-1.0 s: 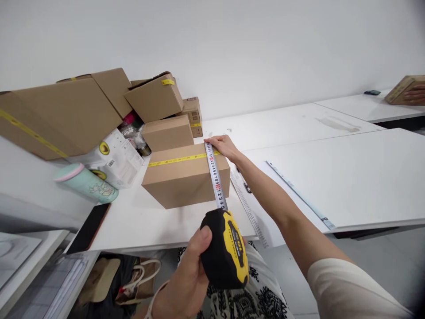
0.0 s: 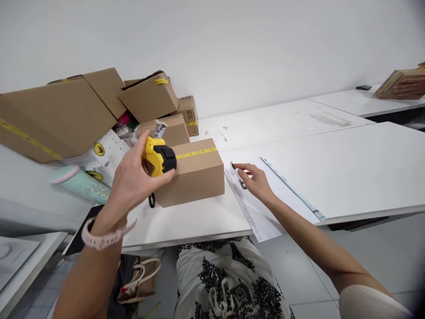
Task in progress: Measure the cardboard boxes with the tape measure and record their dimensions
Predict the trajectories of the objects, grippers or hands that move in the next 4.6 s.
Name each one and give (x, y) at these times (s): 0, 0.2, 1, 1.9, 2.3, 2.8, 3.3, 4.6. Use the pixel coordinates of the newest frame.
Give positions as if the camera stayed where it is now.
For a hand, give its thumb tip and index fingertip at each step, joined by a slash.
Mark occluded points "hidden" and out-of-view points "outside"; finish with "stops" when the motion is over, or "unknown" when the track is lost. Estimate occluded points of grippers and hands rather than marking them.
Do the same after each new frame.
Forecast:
yellow and black tape measure: (160, 158) (165, 154) (166, 145) (161, 147) stops
black and clear pen: (239, 176) (238, 175) (247, 155) (247, 162) (246, 156) stops
left hand: (172, 170)/(151, 133) (173, 161)/(159, 133) (180, 147)/(165, 131) (245, 196)/(239, 182) stops
right hand: (239, 169)/(233, 166) (239, 173)/(236, 169) (244, 157)/(241, 153) (232, 165)/(236, 166) (231, 167)/(235, 168) (235, 171)/(239, 171) stops

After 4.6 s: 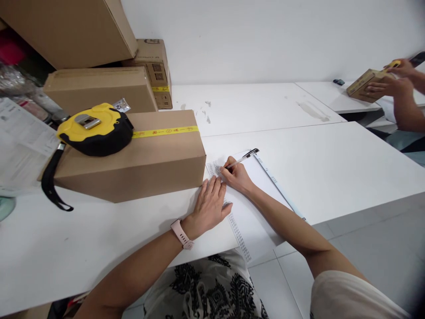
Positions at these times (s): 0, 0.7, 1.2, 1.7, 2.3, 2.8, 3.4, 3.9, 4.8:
black and clear pen: (241, 159) (241, 159) (242, 159) (241, 158) (242, 158) (242, 158) (243, 158) (242, 157) (247, 167)
right hand: (221, 169)/(226, 170) (221, 170)/(226, 170) (221, 169)/(227, 170) (222, 170)/(227, 170) (222, 168)/(227, 170) (223, 169)/(228, 170) (223, 168)/(228, 170) (224, 169)/(228, 169) (228, 161)/(228, 161)

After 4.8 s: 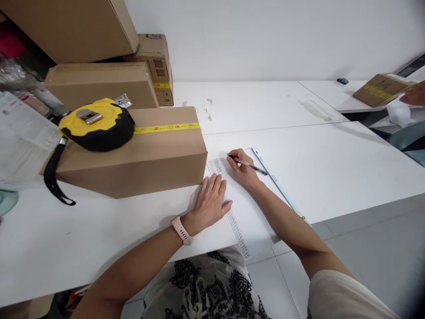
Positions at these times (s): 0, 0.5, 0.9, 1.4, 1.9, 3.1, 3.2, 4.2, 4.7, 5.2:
yellow and black tape measure: (97, 124) (97, 124) (99, 123) outside (41, 215) (195, 188) (196, 188) outside outside outside
cardboard box with yellow tape stripe: (136, 154) (136, 154) (136, 154) (136, 154) (158, 161) (167, 216) stops
black and clear pen: (248, 165) (226, 173) stops
left hand: (231, 200)/(226, 181) (229, 199)/(230, 197) (121, 133)/(14, 85) unknown
right hand: (229, 159)/(229, 159) (236, 160)/(224, 152) (232, 156)/(224, 153) (234, 157)/(225, 152) (216, 182)/(203, 159) (253, 193)/(245, 177) (254, 196)/(248, 181) (236, 217)/(219, 203) (235, 219)/(223, 208) (233, 221)/(221, 205)

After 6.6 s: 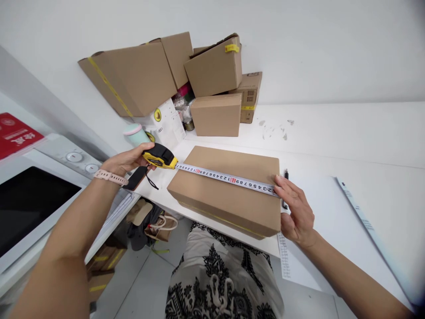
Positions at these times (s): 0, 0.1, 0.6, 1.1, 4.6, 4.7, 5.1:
yellow and black tape measure: (159, 156) (159, 156) (145, 163) outside (142, 228) (151, 221) (140, 206)
left hand: (157, 144)/(161, 157) (156, 145)/(161, 156) (140, 152)/(150, 155) outside (131, 215)/(149, 201) (130, 225)/(150, 196) (113, 214)/(147, 182)
right hand: (280, 211)/(278, 188) (280, 212)/(279, 188) (297, 197)/(295, 181) (312, 160)/(296, 160) (299, 189)/(289, 189) (290, 203)/(282, 200) (298, 215)/(294, 184)

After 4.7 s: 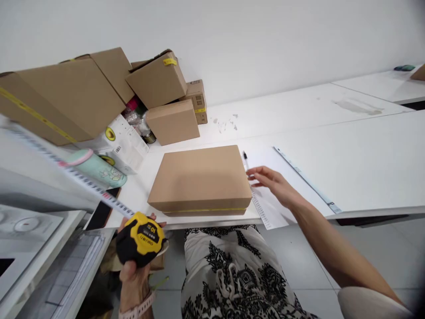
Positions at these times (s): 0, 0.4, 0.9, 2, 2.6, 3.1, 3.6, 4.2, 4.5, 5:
yellow and black tape measure: (141, 240) (126, 226) hidden (222, 222) (226, 225) (225, 240) (193, 162) (144, 190) (132, 166) (169, 146)
cardboard box with yellow tape stripe: (201, 181) (203, 175) (199, 155) (196, 155) (196, 155) (196, 155) (196, 155) (197, 155) (195, 154) (190, 161)
left hand: (118, 253)/(131, 217) (96, 243)/(124, 201) unknown
right hand: (252, 173)/(248, 174) (257, 176)/(250, 158) (231, 144)/(233, 127) (213, 112)/(208, 125) (213, 114)/(208, 125) (221, 99)/(217, 102) (241, 135)/(239, 109) (240, 164)/(234, 160) (231, 149)/(231, 137) (251, 155)/(256, 159)

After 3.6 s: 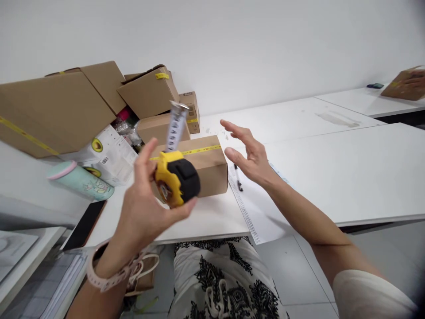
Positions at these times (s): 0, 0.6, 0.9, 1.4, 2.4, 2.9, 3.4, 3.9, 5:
yellow and black tape measure: (177, 179) (128, 206) (115, 183) (157, 158) (159, 165) stops
cardboard box with yellow tape stripe: (199, 167) (185, 169) (182, 168) (179, 173) stops
black and clear pen: (238, 177) (238, 177) (238, 177) (238, 177) (250, 149) (251, 156) (249, 157) stops
left hand: (188, 201)/(151, 142) (107, 217)/(130, 189) (102, 189)/(116, 163) (168, 172)/(150, 146) (254, 203)/(244, 184) stops
right hand: (224, 152)/(223, 126) (229, 177)/(223, 172) (218, 163)/(219, 150) (240, 167)/(245, 170) (253, 147)/(253, 154) (234, 163)/(239, 166) (235, 168)/(240, 171) stops

